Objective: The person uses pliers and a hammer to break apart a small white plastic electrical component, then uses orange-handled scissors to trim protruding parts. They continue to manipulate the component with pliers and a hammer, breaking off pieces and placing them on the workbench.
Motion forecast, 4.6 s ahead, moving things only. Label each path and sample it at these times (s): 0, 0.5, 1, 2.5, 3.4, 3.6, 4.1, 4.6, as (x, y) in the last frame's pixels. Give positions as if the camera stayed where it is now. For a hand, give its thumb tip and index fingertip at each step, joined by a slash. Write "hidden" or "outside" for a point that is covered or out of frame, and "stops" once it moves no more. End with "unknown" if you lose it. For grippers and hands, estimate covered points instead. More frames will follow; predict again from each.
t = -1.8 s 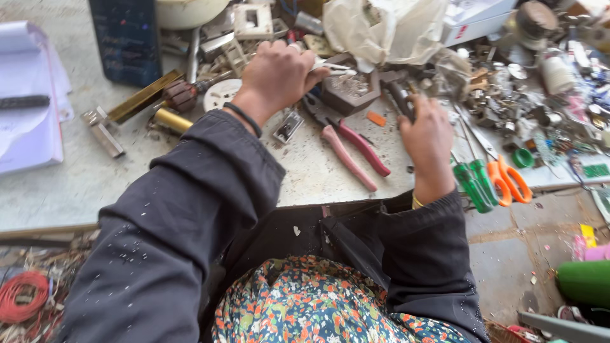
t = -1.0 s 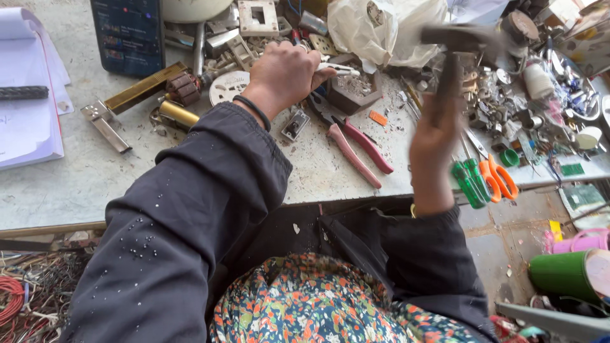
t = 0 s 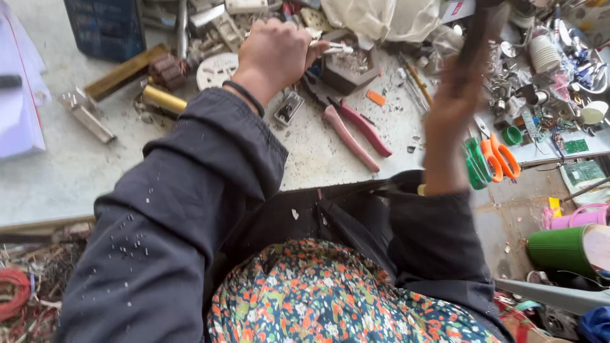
hammer with dark handle: (474, 46) (435, 28) (477, 24) (445, 188) stops
grey metal long-nose pliers: (326, 47) (325, 44) (326, 37) (380, 274) (357, 258) (356, 256) (361, 266) (371, 289)
small white plastic component: (348, 50) (346, 46) (348, 41) (403, 262) (390, 255) (381, 259) (388, 270) (390, 289)
left hand: (326, 46)/(293, 50) (326, 39)/(296, 45) (326, 38)/(288, 48) (379, 280)/(392, 273) (379, 282)/(379, 249) (380, 278)/(383, 248) (383, 283)/(392, 258) (387, 318)/(401, 285)
right hand: (442, 70)/(462, 44) (426, 51)/(421, 31) (453, 50)/(473, 18) (425, 278)/(419, 268) (395, 260)/(402, 256) (384, 267)/(392, 262) (400, 289)/(399, 274) (398, 296)/(401, 289)

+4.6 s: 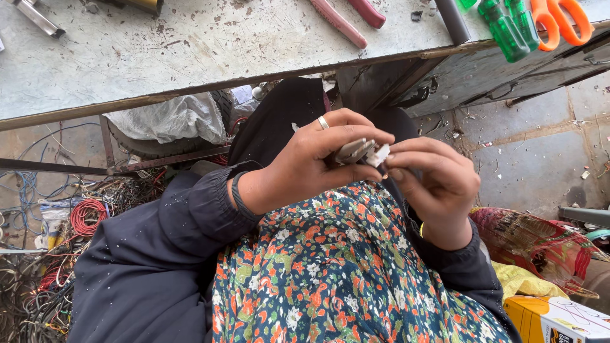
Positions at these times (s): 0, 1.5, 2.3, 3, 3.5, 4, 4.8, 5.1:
grey metal long-nose pliers: (353, 152) (340, 174) (329, 143) (333, 154) (332, 153) (289, 132) outside outside
small white plastic component: (379, 154) (365, 175) (356, 148) (359, 154) (359, 152) (335, 116) outside outside
orange-handled scissors: (558, 19) (558, 19) (558, 19) (558, 19) (558, 19) outside outside outside
short green-handled screwdriver: (521, 17) (521, 17) (521, 17) (521, 17) (521, 17) (521, 17) (544, 12) outside
left hand: (374, 182)/(386, 142) (361, 190)/(371, 164) (357, 166)/(362, 134) (355, 168)/(363, 141) (356, 167)/(364, 139) (336, 138)/(341, 101) outside outside
right hand: (394, 166)/(396, 156) (375, 170)/(386, 165) (382, 146)/(387, 132) (368, 158)/(374, 144) (369, 158)/(379, 140) (554, 34)/(557, 25) (538, 41)/(577, 3) (554, 18)/outside

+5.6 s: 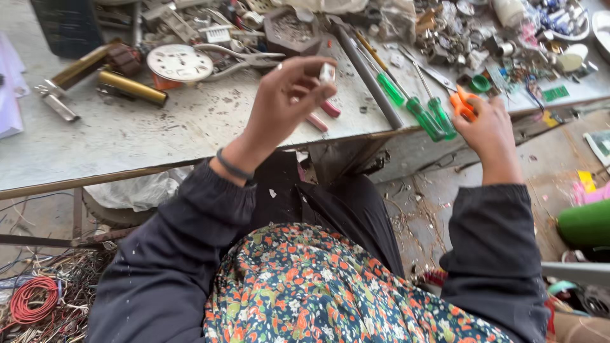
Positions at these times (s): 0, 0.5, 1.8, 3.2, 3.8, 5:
small white plastic component: (327, 73) (327, 125) (320, 133) (317, 151) (317, 135) (328, 141)
orange-handled scissors: (457, 95) (488, 83) (313, 177) (359, 179) (357, 172) (361, 166)
left hand: (331, 94)/(334, 68) (326, 145)/(332, 121) (317, 154)/(316, 118) (309, 172)/(319, 133) (303, 151)/(320, 118) (313, 143)/(321, 138)
right hand: (456, 117)/(470, 99) (538, 115)/(521, 110) (337, 189)/(342, 168) (334, 208)/(366, 180) (334, 202)/(364, 178) (335, 201)/(375, 169)

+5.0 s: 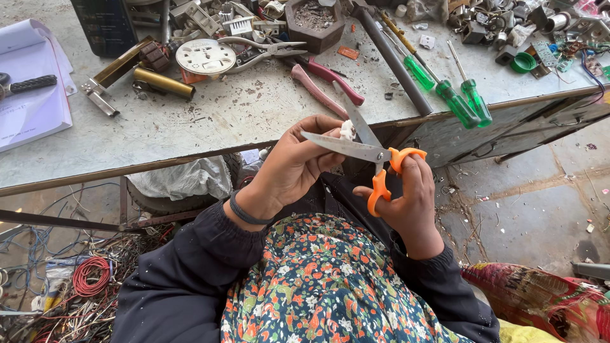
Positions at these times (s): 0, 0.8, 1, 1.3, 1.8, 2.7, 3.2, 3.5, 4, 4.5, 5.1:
small white plastic component: (347, 130) (347, 128) (345, 125) (346, 127) (342, 132) (348, 136) (345, 170) (345, 177) (346, 200) (343, 198) (358, 220)
orange-handled scissors: (381, 155) (375, 154) (376, 154) (379, 155) (379, 155) (386, 173) (381, 196) (383, 197) (385, 206) (382, 207) (389, 219)
left hand: (332, 131)/(341, 126) (330, 131)/(334, 126) (330, 130)/(339, 121) (330, 133)/(343, 118) (329, 130)/(340, 125) (325, 133)/(338, 139) (335, 170)/(350, 158) (337, 176)/(347, 166) (341, 196)/(352, 186) (334, 201)/(346, 188) (346, 217)/(360, 208)
right hand: (357, 192)/(399, 160) (354, 198)/(389, 161) (354, 196)/(391, 163) (359, 206)/(391, 165) (358, 184)/(395, 159) (367, 213)/(405, 192) (370, 225)/(400, 209) (372, 216)/(404, 199) (375, 204)/(406, 191) (387, 202)/(408, 189) (367, 213)/(407, 194)

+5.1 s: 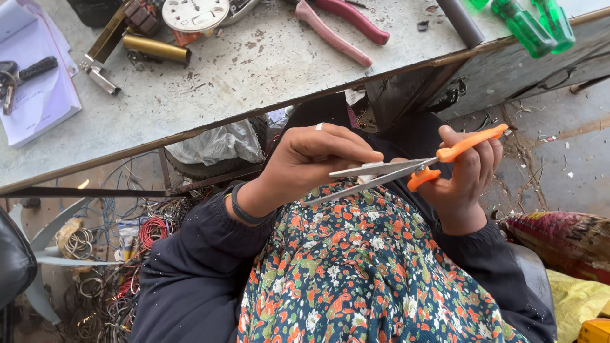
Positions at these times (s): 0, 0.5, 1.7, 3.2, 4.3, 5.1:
small white plastic component: (370, 171) (365, 178) (322, 138) (303, 89) (305, 94) (308, 81)
orange-handled scissors: (419, 165) (418, 166) (402, 152) (405, 141) (415, 136) (408, 135)
left hand: (356, 167)/(371, 157) (352, 172)/(364, 161) (315, 134)/(320, 117) (276, 92)/(310, 68) (289, 96)/(300, 77) (305, 104)/(312, 62)
right hand: (393, 159)/(445, 133) (395, 164)/(436, 133) (379, 172)/(417, 135) (404, 156)/(429, 160) (396, 162)/(436, 164) (405, 155)/(435, 166)

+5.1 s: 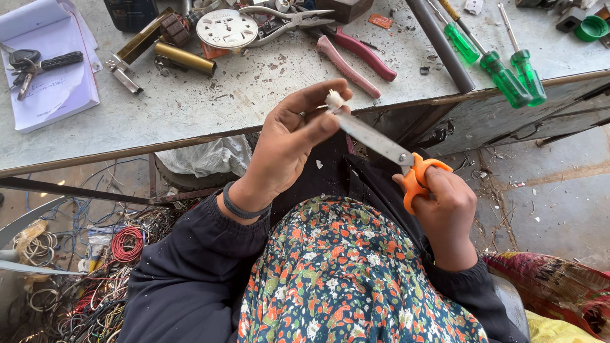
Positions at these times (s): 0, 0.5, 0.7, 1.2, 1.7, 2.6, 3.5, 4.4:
grey metal long-nose pliers: (291, 20) (291, 20) (291, 20) (291, 20) (291, 20) (304, 8) (359, 76) (382, 128)
small white plastic component: (335, 101) (333, 104) (328, 102) (356, 119) (399, 87) (410, 75) (405, 49) (387, 66)
orange-handled scissors: (405, 159) (384, 172) (385, 166) (401, 154) (432, 142) (436, 138) (439, 126) (425, 130)
left hand: (331, 119)/(339, 85) (331, 124)/(338, 85) (333, 126)/(333, 91) (357, 149)/(354, 109) (330, 117)/(317, 57) (287, 8)/outside (334, 105)/(346, 88) (367, 150)/(388, 131)
right hand: (402, 177)/(429, 188) (378, 214)/(377, 195) (375, 202)/(382, 186) (384, 176)/(416, 179) (409, 168)/(425, 160) (417, 167)/(422, 165) (416, 156)/(429, 153) (405, 161)/(430, 162)

